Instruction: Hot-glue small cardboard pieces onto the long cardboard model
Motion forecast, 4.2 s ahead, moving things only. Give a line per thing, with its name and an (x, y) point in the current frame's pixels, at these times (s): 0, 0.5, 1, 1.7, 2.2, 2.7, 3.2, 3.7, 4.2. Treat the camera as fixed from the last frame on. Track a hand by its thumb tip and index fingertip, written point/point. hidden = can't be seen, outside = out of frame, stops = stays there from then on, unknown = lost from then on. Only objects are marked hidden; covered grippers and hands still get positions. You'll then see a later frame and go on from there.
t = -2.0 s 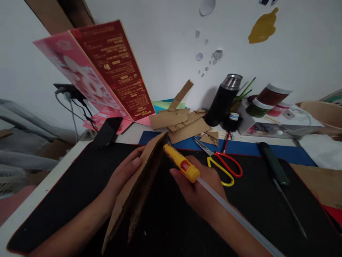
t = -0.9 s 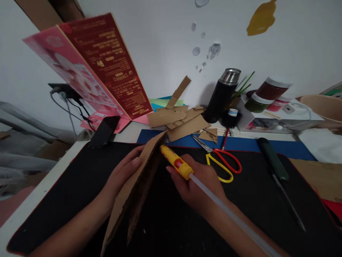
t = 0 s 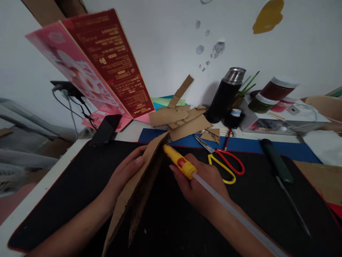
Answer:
long cardboard model: (137, 189) (138, 189) (138, 190) (138, 189) (137, 188) (134, 182) (145, 226) (157, 236) (154, 225)
yellow hot glue gun: (182, 163) (183, 162) (183, 161) (184, 160) (182, 161) (195, 150) (192, 149) (189, 152) (189, 151)
left hand: (147, 154)/(153, 148) (146, 153)/(153, 147) (147, 153)/(154, 147) (147, 153)/(155, 147) (146, 151)/(155, 147) (142, 149)/(154, 146) (147, 223)/(174, 162) (158, 239)/(180, 170) (157, 223)/(174, 162)
right hand: (173, 164)/(181, 168) (174, 162)/(181, 168) (175, 162)/(182, 167) (176, 162)/(181, 167) (173, 164)/(178, 167) (185, 151)/(183, 163) (203, 141)/(178, 157) (200, 143)/(173, 157) (201, 144)/(175, 158)

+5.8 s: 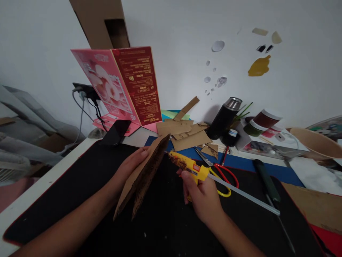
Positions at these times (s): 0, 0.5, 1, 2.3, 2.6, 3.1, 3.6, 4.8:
long cardboard model: (142, 176) (144, 184) (144, 186) (147, 189) stops
left hand: (152, 151)/(157, 152) (157, 153)/(160, 152) (158, 155)/(162, 154) (162, 157)/(164, 156) stops

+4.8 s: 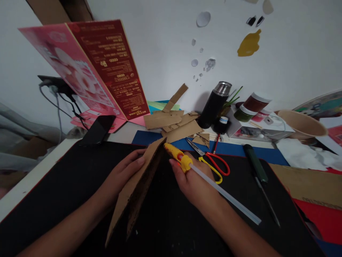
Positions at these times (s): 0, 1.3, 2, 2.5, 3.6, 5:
right hand: (173, 159)/(177, 162) (172, 159)/(177, 162) (171, 160)/(177, 161) (170, 162)/(174, 164) (168, 164)/(173, 168) (167, 164)/(173, 168)

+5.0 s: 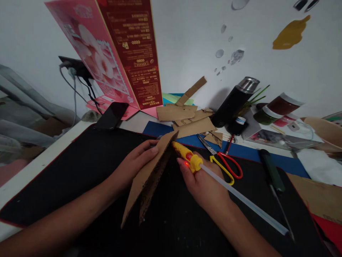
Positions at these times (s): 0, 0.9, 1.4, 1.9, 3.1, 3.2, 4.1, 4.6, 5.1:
long cardboard model: (150, 175) (146, 173) hidden hidden hidden (133, 160) (142, 169) (144, 173) (145, 176)
yellow hot glue gun: (189, 156) (185, 160) (190, 158) (194, 156) (194, 159) (194, 159) (196, 155) stops

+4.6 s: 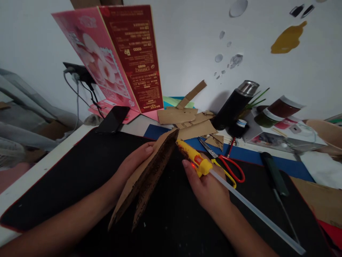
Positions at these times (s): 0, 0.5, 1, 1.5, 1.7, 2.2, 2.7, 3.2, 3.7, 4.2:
long cardboard model: (145, 177) (146, 180) (147, 180) (148, 181) (149, 181) (149, 178) (149, 179) (149, 179) (147, 177) (146, 160)
yellow hot glue gun: (196, 158) (196, 158) (196, 157) (197, 157) (197, 157) (190, 161) (194, 159) (190, 161) (188, 162) (208, 155)
left hand: (154, 146)/(160, 147) (157, 148)/(163, 146) (159, 149)/(163, 146) (161, 150)/(164, 146) (160, 149)/(164, 147) (159, 147)/(162, 144) (161, 149)/(164, 145) (160, 147)/(163, 144) (158, 146)/(161, 146) (147, 137)/(157, 145)
right hand: (184, 161)/(184, 160) (185, 160)/(185, 159) (186, 159)/(186, 156) (188, 158)/(187, 156) (188, 157)/(187, 155) (182, 162)/(183, 163) (185, 160)/(183, 157) (182, 162)/(183, 165) (180, 164)/(181, 166) (196, 153)/(190, 167)

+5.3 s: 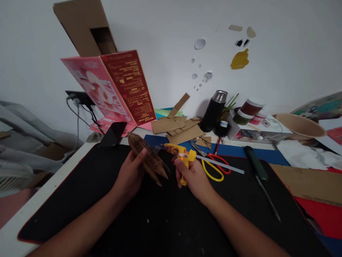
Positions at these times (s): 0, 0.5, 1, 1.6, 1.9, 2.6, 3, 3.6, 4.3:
long cardboard model: (148, 158) (149, 157) (150, 154) (149, 154) (145, 149) (146, 151) (146, 157) (153, 159) (168, 167)
yellow hot glue gun: (182, 156) (179, 159) (185, 155) (191, 151) (190, 152) (187, 153) (190, 152) (199, 147) (193, 148)
left hand: (150, 149)/(147, 146) (151, 149)/(147, 145) (149, 149)/(154, 146) (149, 150)/(153, 146) (144, 147)/(147, 143) (153, 152)/(155, 148) (159, 158)/(159, 151) (162, 162)/(160, 156) (170, 183)/(171, 152)
right hand: (174, 157)/(174, 167) (166, 165)/(171, 173) (173, 157)/(179, 172) (178, 151)/(184, 171) (181, 149)/(179, 167) (175, 153)/(178, 173) (180, 150)/(182, 171) (189, 148)/(192, 166) (183, 148)/(185, 168)

